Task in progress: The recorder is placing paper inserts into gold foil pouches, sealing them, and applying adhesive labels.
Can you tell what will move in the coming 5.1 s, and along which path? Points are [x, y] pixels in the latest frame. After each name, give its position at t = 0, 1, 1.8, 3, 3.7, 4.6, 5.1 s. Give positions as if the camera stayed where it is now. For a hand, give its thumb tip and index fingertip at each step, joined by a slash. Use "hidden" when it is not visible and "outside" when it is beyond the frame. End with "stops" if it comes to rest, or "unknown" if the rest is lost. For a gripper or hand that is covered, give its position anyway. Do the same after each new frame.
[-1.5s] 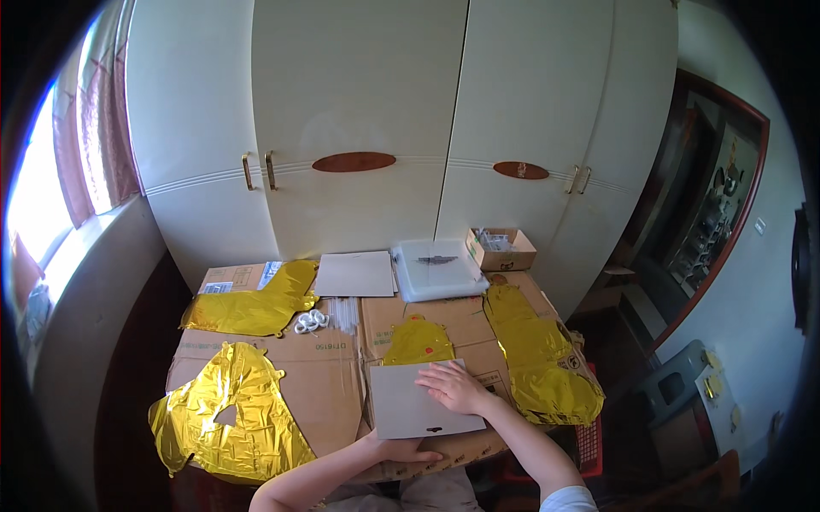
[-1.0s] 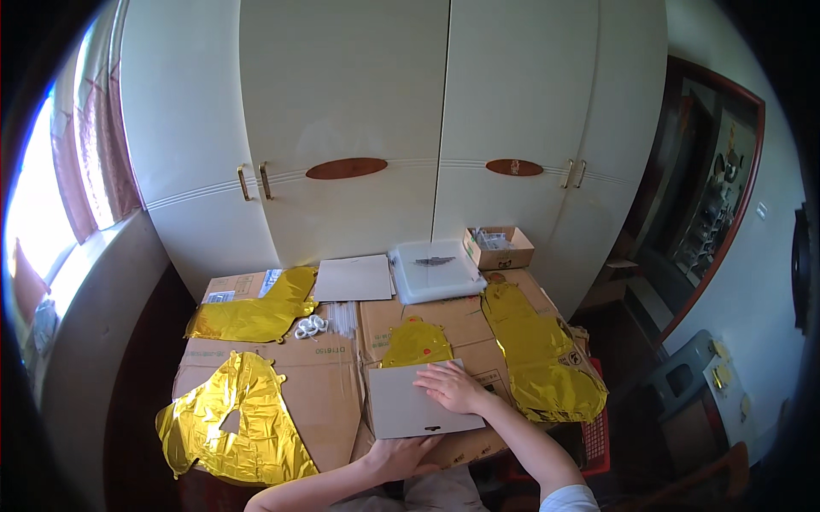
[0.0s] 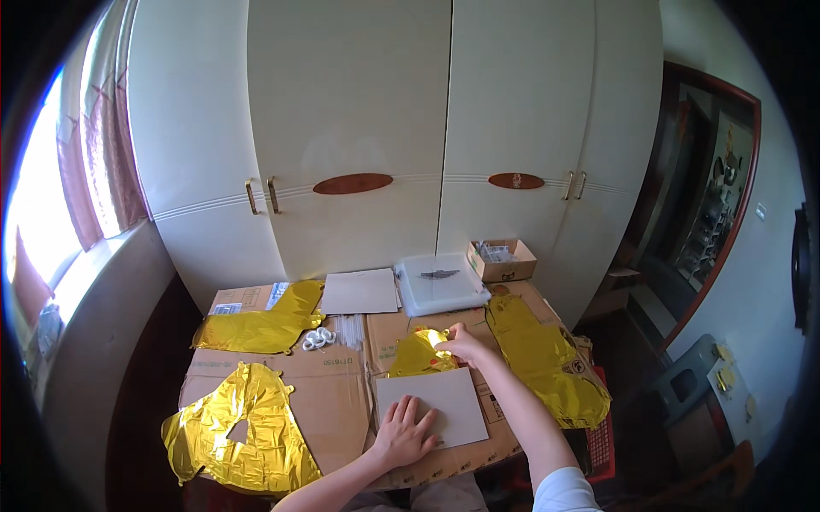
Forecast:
small gold foil balloon: [420, 355] [424, 391] [433, 390] [430, 403] [427, 433] [434, 431] [436, 428]
left hand: [432, 436]/[432, 409] [436, 438]/[428, 415] [431, 405]/[417, 377] [428, 407]/[419, 379] [426, 446]/[413, 418] [437, 452]/[423, 424] [436, 450]/[422, 424]
right hand: [434, 347]/[445, 333] [449, 404]/[445, 399] [444, 409]/[442, 405] [436, 398]/[434, 375] [436, 432]/[432, 405] [448, 428]/[448, 409] [452, 426]/[452, 405]

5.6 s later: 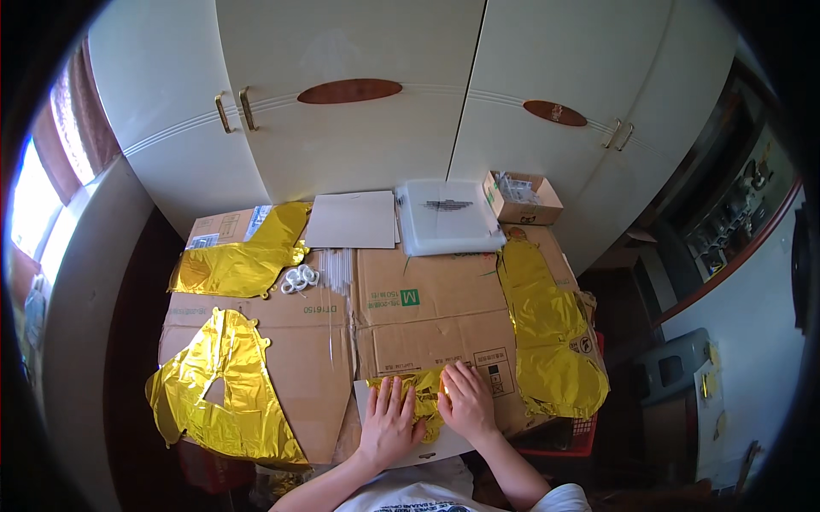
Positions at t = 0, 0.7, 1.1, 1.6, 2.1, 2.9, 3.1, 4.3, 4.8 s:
small gold foil balloon: [425, 398] [416, 401] [421, 404] [410, 406] [419, 401] [430, 401] [433, 403] hidden [419, 414]
grey card folding template: [424, 444] [424, 444] [424, 444] [424, 444] [424, 444] [421, 449] [423, 448] [529, 363] [533, 363]
left hand: [420, 421]/[410, 388] [419, 420]/[409, 388] [430, 413]/[411, 378] [427, 422]/[403, 380] [425, 427]/[399, 380] [420, 408]/[431, 375] [420, 408]/[430, 375] unknown
right hand: [441, 394]/[445, 374] [421, 397]/[418, 374] [424, 401]/[419, 377] [421, 399]/[417, 375] [437, 406]/[441, 372] [445, 461]/[435, 433] [453, 453]/[441, 439] [545, 409]/[539, 393] [434, 404]/[441, 374]

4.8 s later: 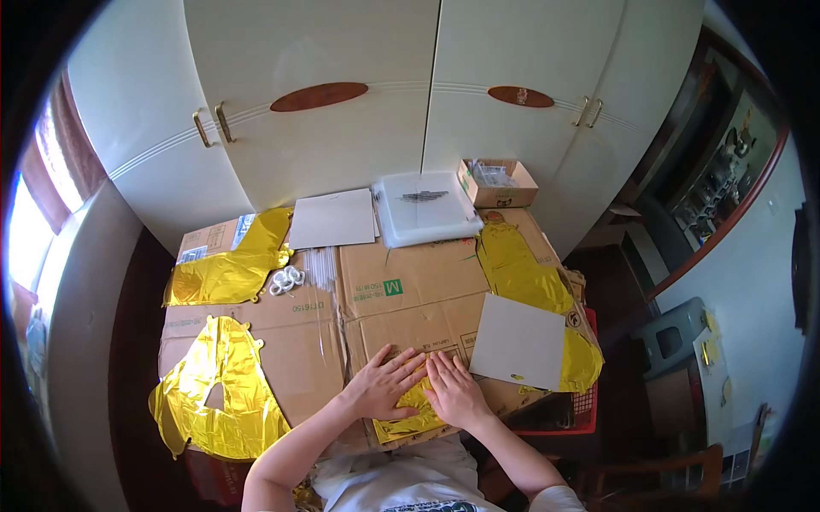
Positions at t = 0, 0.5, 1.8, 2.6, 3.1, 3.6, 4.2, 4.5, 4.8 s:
small gold foil balloon: [413, 402] [408, 399] [417, 428] [399, 364] [401, 360] [442, 347] [459, 350] [475, 334] [429, 380]
grey paper insert card: [332, 219] [332, 219] [332, 219] [332, 219] [332, 219] [332, 219] [327, 217] [368, 313] [381, 366]
left hand: [418, 411]/[424, 363] [359, 379]/[362, 342] [384, 450]/[401, 431] [366, 366]/[374, 352] [356, 360]/[369, 349] [345, 261]/[340, 243] [339, 242]/[338, 242] [338, 350]/[348, 345] [347, 412]/[365, 402]
right hand: [426, 391]/[430, 360] [430, 390]/[430, 364] [457, 449]/[442, 417] [434, 361]/[428, 361] [437, 355]/[430, 353] [485, 349]/[481, 347] [497, 350]/[493, 347] [508, 329]/[500, 322] [455, 349]/[442, 345]

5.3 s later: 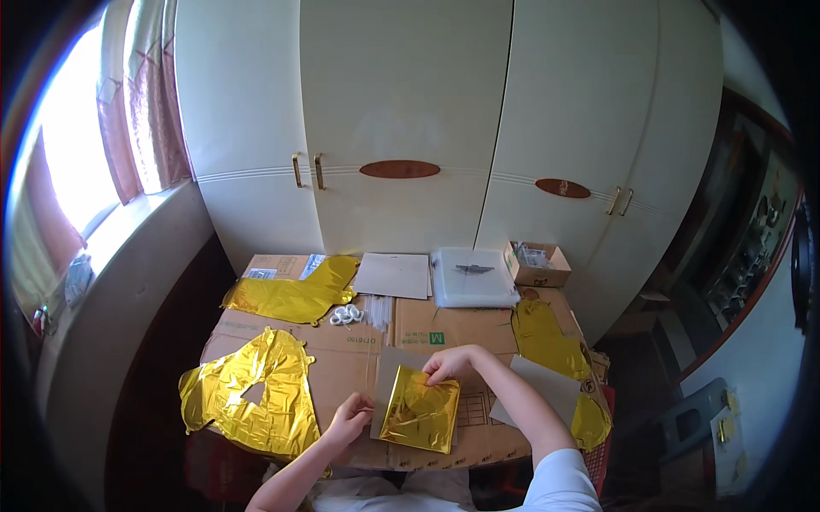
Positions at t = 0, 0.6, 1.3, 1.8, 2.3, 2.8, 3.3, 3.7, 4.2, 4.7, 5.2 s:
small gold foil balloon: [420, 410] [409, 401] [400, 387] [400, 403] [382, 408] [378, 417] [380, 423] [371, 434] [400, 450] [396, 447] [392, 443]
grey paper insert card: [407, 390] [415, 397] [408, 379] [409, 389] [391, 399] [385, 406] [385, 414] [377, 423] [402, 441] [397, 438] [395, 435]
clear plastic bag with printed text: hidden hidden hidden hidden [475, 278] [479, 279] [475, 277] [457, 352] [457, 367] [451, 377] [459, 384]
left hand: [372, 411]/[375, 399] [388, 403]/[389, 395] [379, 406]/[378, 393] [378, 405]/[386, 397] [360, 413]/[370, 405] [351, 424]/[361, 418] [352, 429]/[364, 423] [347, 437]/[360, 431] [379, 454]/[388, 446] [375, 453]/[382, 446] [372, 449]/[380, 443]
right hand: [429, 386]/[424, 390] [407, 375]/[409, 372] [436, 395]/[433, 375] [433, 410]/[427, 384] [480, 310]/[479, 292] [481, 304]/[479, 302] [483, 288]/[486, 287] [441, 387]/[447, 376] [454, 396]/[450, 387] [446, 408]/[445, 407] [441, 412]/[441, 410]

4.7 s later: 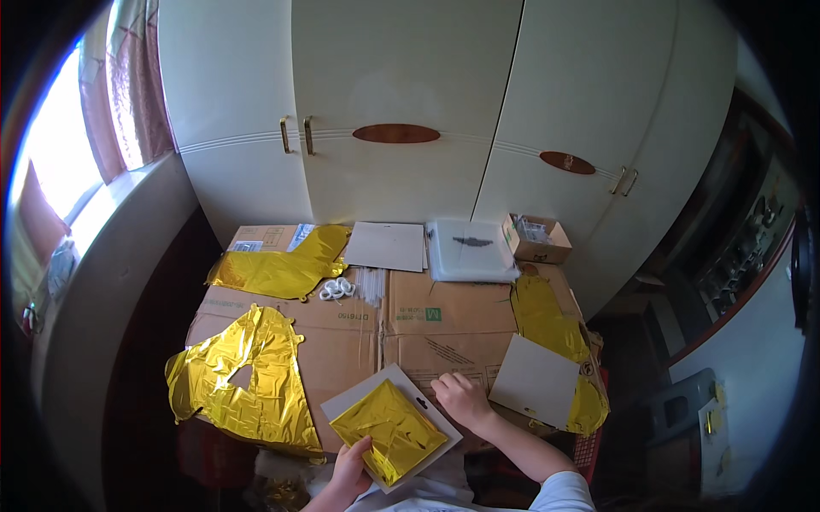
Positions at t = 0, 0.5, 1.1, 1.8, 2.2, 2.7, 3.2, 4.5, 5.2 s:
small gold foil balloon: [389, 431] [385, 427] [393, 426] [392, 424] [393, 426] [392, 421] [384, 418] [389, 401] [397, 398]
grey paper insert card: [392, 426] [389, 423] [394, 420] [392, 417] [393, 420] [392, 415] [383, 410] [391, 395] [394, 395]
clear plastic bag with printed text: [447, 357] [455, 365] [447, 373] [439, 374] [436, 372] [433, 369] [422, 367] [408, 376] [400, 388]
left hand: [367, 438]/[374, 430] [365, 434]/[372, 427] [380, 435]/[385, 426] [383, 434]/[389, 425] [384, 435]/[390, 426] [386, 433]/[390, 422] [382, 434]/[384, 421] [351, 420]/[377, 403] [361, 421]/[383, 410]
right hand: [440, 389]/[440, 388] [436, 393]/[436, 391] [429, 401]/[432, 399] [415, 386]/[420, 388] [407, 389]/[412, 392] [408, 391]/[411, 393] [410, 397]/[412, 396] [401, 420]/[400, 416] [415, 417]/[412, 409]

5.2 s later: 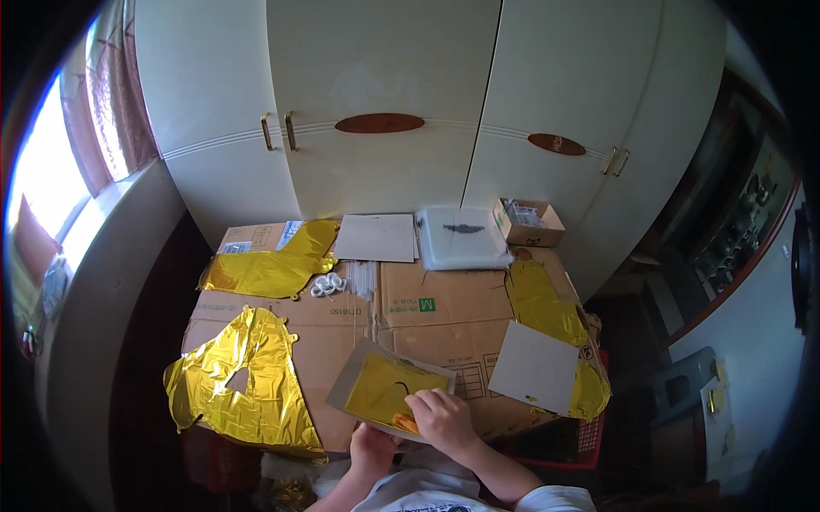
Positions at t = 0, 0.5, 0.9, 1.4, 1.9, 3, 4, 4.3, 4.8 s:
left hand: [360, 418]/[382, 405] [380, 434]/[383, 431] [387, 443]/[388, 442] [391, 445]/[394, 448] [385, 467]/[386, 463] [381, 459]/[386, 438] [387, 460]/[383, 435] [384, 460]/[382, 435] [380, 461]/[378, 435]
right hand: [415, 411]/[411, 403] [413, 427]/[410, 422] [405, 448]/[403, 430] [405, 443]/[397, 428] [415, 446]/[413, 433] [417, 444]/[411, 430] [421, 442]/[414, 426] stops

